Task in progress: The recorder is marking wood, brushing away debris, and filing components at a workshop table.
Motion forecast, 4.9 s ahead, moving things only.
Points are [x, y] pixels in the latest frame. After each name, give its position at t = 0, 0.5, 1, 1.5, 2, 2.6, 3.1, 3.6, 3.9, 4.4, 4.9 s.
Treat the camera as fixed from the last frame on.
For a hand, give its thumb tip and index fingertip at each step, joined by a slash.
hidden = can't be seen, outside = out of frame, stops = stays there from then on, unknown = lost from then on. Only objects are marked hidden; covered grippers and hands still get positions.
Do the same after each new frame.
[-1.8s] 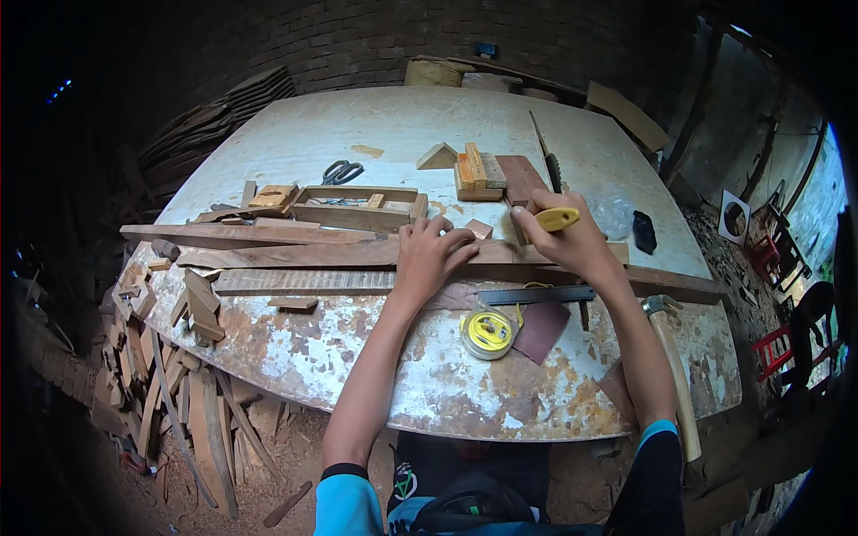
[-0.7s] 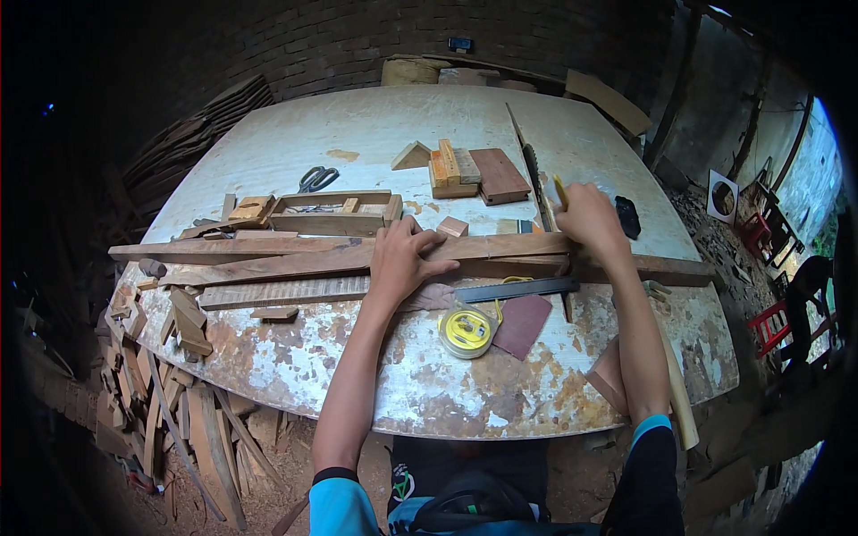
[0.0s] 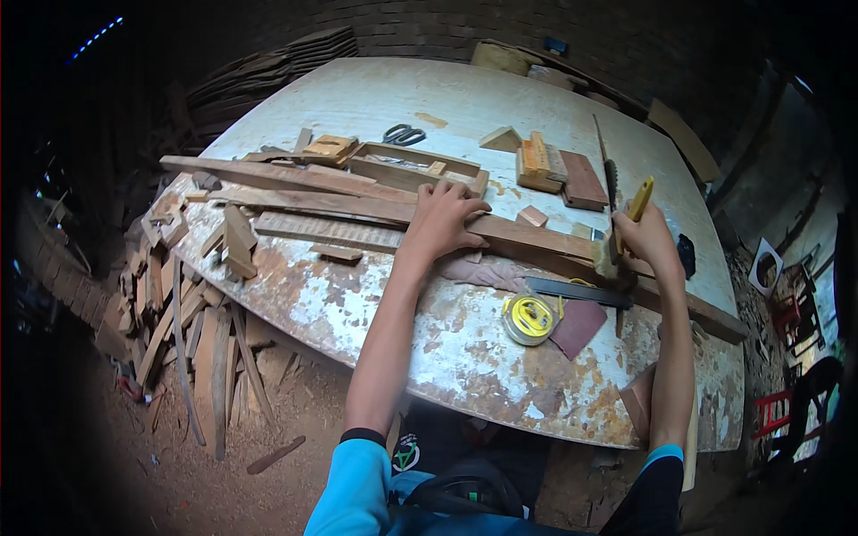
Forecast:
yellow-handled paintbrush: [625, 228] [623, 223] [617, 215] [614, 216] [594, 211] [567, 222] [623, 206] [628, 212] [552, 241] [558, 238] [569, 235]
long tapered wooden strip: [409, 214] [413, 211] [413, 192] [468, 197] [475, 201] [462, 206] [470, 199] [471, 206] [475, 203] [470, 206] [466, 212]
left hand: [480, 242]/[485, 208] [344, 190]/[312, 195] [383, 181]/[375, 164] [451, 168]/[461, 177] [469, 172]/[492, 180] [478, 223]/[524, 184] [465, 165]/[514, 180] [454, 166]/[481, 175] [450, 164]/[492, 166] [476, 182]/[513, 168] [496, 194]/[524, 179]
right hand: [619, 215]/[628, 222] [617, 215]/[622, 217] [609, 217]/[618, 224] [597, 210]/[603, 213] [566, 202]/[571, 206] [565, 203]/[545, 220] [605, 191]/[598, 193] [606, 207]/[604, 200] [529, 249]/[533, 227] [533, 262]/[528, 238] [556, 243]/[542, 225]

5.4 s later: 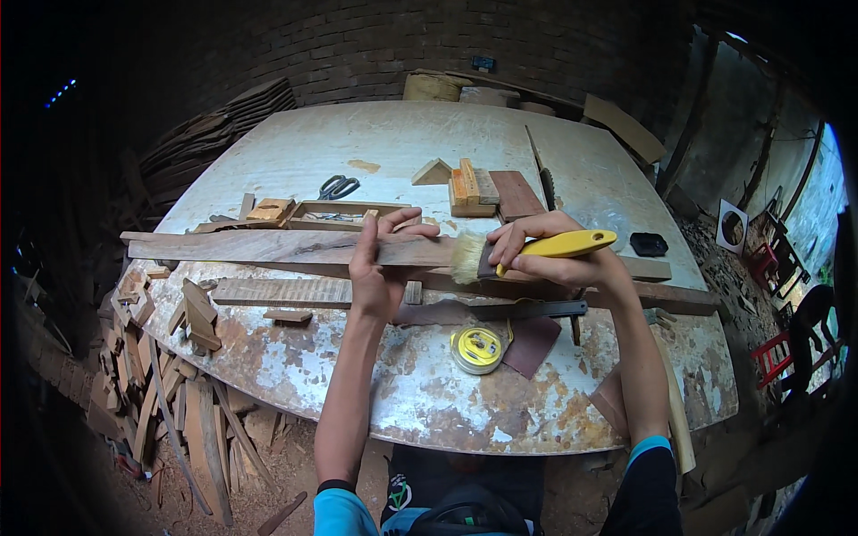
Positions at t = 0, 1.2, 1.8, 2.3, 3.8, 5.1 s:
yellow-handled paintbrush: [530, 251] [609, 224] [580, 224] [665, 220] [610, 248] [527, 266]
long tapered wooden strip: [395, 249] [425, 254] [405, 262] [424, 265] [369, 226] [362, 253]
left hand: [364, 215]/[416, 212] [301, 230]/[349, 219] [288, 249]/[327, 236] [284, 252]/[318, 240] [363, 213]/[387, 220] [322, 247]/[295, 262]
right hand: [517, 269]/[505, 265] [613, 238]/[615, 238] [574, 218]/[579, 221] [657, 223]/[663, 220] [595, 249]/[601, 248] [515, 287]/[535, 266]

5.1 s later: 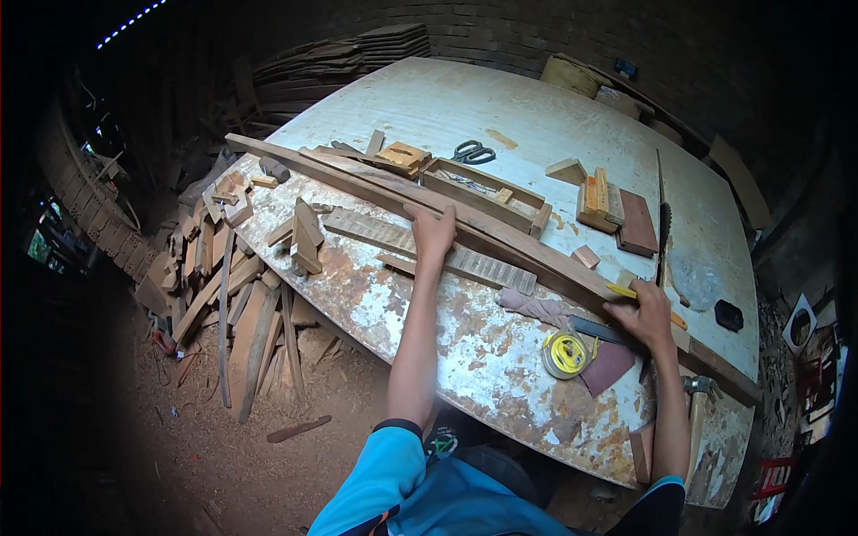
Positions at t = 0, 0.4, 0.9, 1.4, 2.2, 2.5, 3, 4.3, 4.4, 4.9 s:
yellow-handled paintbrush: [626, 292] [583, 265] [450, 207] [497, 232] [617, 307] [673, 352] [665, 354] [683, 451] [686, 443] [672, 496]
long tapered wooden strip: [489, 228] [470, 220] [404, 193] [351, 174] [405, 189] [412, 192] stops
square reddish wooden block: [642, 452] [642, 452] [642, 452] [642, 452] [642, 452] [642, 452] [695, 446] [700, 444] [702, 431] [692, 440]
wooden-handled claw hammer: [696, 429] [696, 429] [696, 429] [696, 429] [696, 429] [696, 429] [726, 443] [716, 445] [717, 435] [714, 444]
left hand: [449, 207]/[416, 211] [441, 203]/[410, 205] [436, 210]/[404, 202] [427, 212]/[398, 204] [411, 196]/[392, 194] [413, 199]/[388, 195] [505, 219]/[498, 202] [588, 386]/[602, 328] [584, 379]/[596, 320] [585, 380]/[594, 325]
right hand: [610, 307]/[632, 294] [567, 281]/[589, 267] [447, 227]/[473, 213] [492, 255]/[512, 237] [615, 286]/[601, 291] [701, 324]/[686, 341] [659, 339]/[655, 336] [680, 428]/[688, 421] [681, 422]/[689, 413] [653, 467]/[665, 465]

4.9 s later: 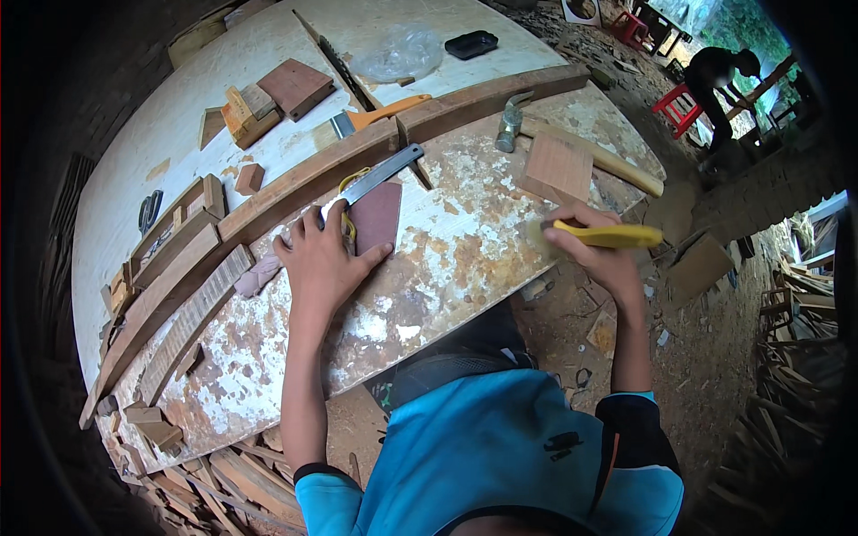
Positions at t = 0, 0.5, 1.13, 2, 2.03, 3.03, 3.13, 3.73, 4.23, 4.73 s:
yellow-handled paintbrush: [598, 234] [566, 264] [591, 314] [553, 315] [552, 314] [512, 344] [518, 334] [592, 277] [584, 252] [585, 274]
left hand: [385, 249]/[337, 205] [394, 274]/[348, 212] unknown
right hand: [543, 235]/[554, 218] [540, 245]/[539, 237] [580, 296]/[587, 287] [542, 303]/[554, 303] [537, 306]/[548, 307] [500, 320]/[513, 325] [506, 313]/[515, 316] [596, 268]/[600, 268] [583, 243]/[586, 247] [566, 267]/[583, 271]

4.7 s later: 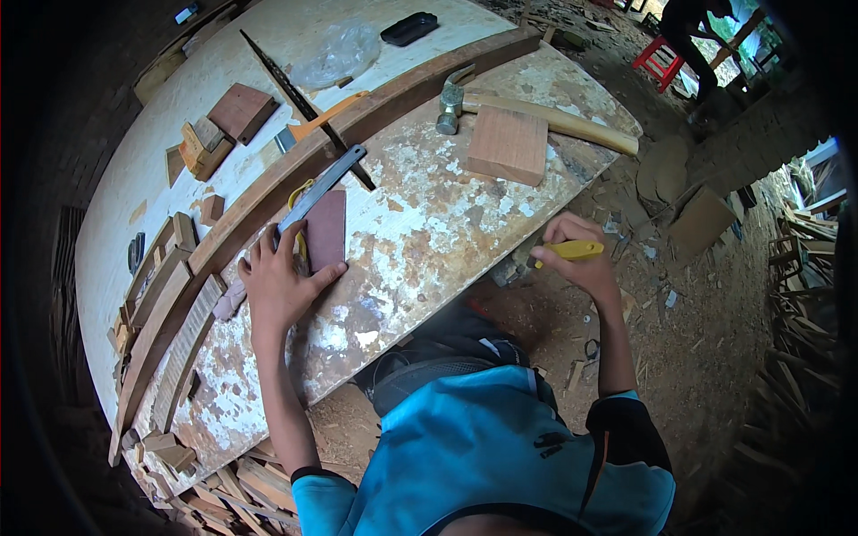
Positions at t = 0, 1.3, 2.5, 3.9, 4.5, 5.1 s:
yellow-handled paintbrush: [560, 252] [526, 265] [561, 247] [552, 234] [526, 243] [525, 243]
left hand: [344, 272]/[298, 226] [343, 262]/[295, 217] [333, 266]/[290, 220] [374, 342]/[367, 286] stops
right hand: [537, 247]/[558, 249] [501, 277]/[529, 268] [549, 235]/[552, 224] [564, 213]/[558, 210] [518, 247]/[512, 238] [517, 245]/[513, 237]

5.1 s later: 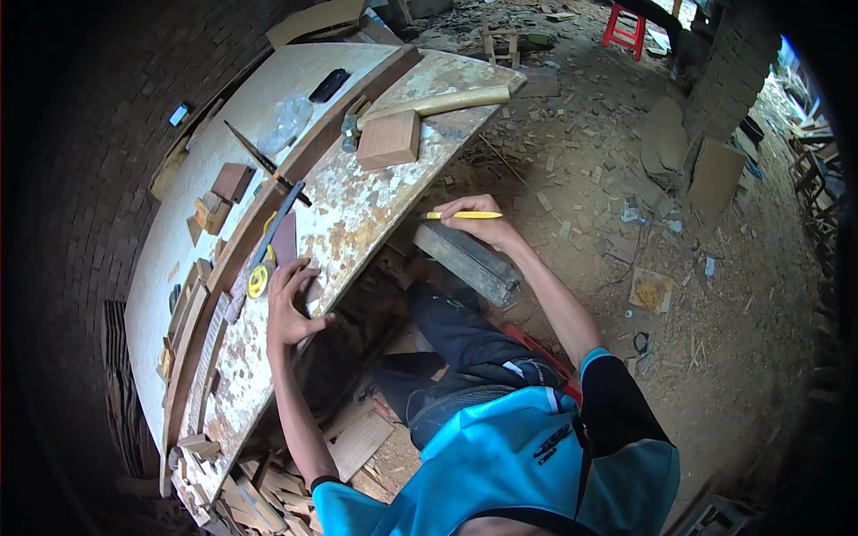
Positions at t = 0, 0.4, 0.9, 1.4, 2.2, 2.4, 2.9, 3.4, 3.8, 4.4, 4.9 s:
yellow-handled paintbrush: [453, 216] [443, 205] [420, 225] [407, 259] [406, 291] [440, 249] [433, 202] [425, 163] [423, 176] [524, 235] [524, 240]
left hand: [328, 320]/[315, 274] [324, 313]/[309, 270] [323, 316]/[307, 270] [323, 313]/[309, 268] [329, 308]/[314, 263] [324, 313]/[308, 268] [350, 318]/[337, 289] [491, 313]/[485, 272] [498, 309]/[492, 268] [466, 317]/[457, 298] [466, 283]/[477, 272]
right hand: [446, 219]/[440, 214] [429, 209]/[425, 207] [414, 222]/[408, 219] [417, 264]/[403, 265] [415, 286]/[406, 280] [442, 258]/[439, 256] [425, 201]/[424, 197] [415, 162]/[414, 163] [428, 165]/[426, 166] [516, 228]/[518, 231] [521, 225]/[522, 227]

